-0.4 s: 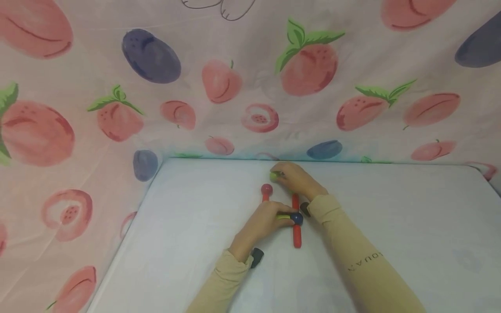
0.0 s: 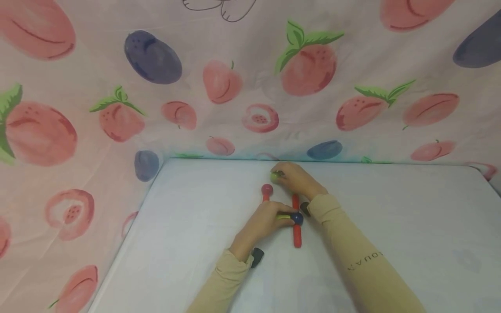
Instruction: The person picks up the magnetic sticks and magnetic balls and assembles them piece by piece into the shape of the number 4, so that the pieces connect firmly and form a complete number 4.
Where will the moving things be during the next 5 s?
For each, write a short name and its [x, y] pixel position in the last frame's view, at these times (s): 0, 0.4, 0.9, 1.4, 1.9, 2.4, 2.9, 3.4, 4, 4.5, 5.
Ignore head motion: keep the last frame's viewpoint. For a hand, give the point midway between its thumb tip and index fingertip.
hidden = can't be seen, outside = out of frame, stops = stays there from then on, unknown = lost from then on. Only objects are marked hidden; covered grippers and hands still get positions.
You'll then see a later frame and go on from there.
green magnetic ball: [276, 177] [276, 176] [278, 176] [283, 176] [287, 180] [295, 186] [302, 192] [309, 200] [313, 215] [313, 227] [312, 235]
left hand: [297, 218] [297, 218] [297, 218] [298, 218] [298, 218] [297, 219] [298, 222] [299, 227] stops
right hand: [276, 176] [277, 175] [279, 175] [283, 177] [288, 182] [295, 188] [302, 195] [309, 203] [314, 218] [313, 229] [312, 238]

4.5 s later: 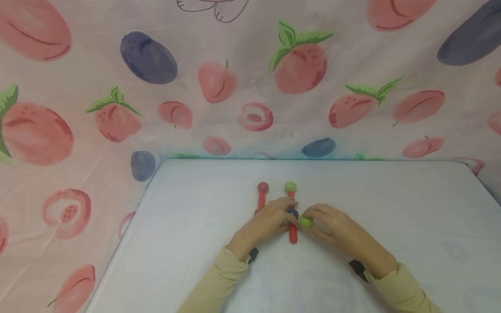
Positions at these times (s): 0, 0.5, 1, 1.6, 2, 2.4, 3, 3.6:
green magnetic ball: [307, 222] [306, 230] [301, 241] [297, 248] stops
left hand: [294, 225] [295, 226] [295, 226] [297, 227] [296, 225] [290, 216] stops
right hand: [307, 224] [306, 233] [302, 244] [299, 250] [298, 251] stops

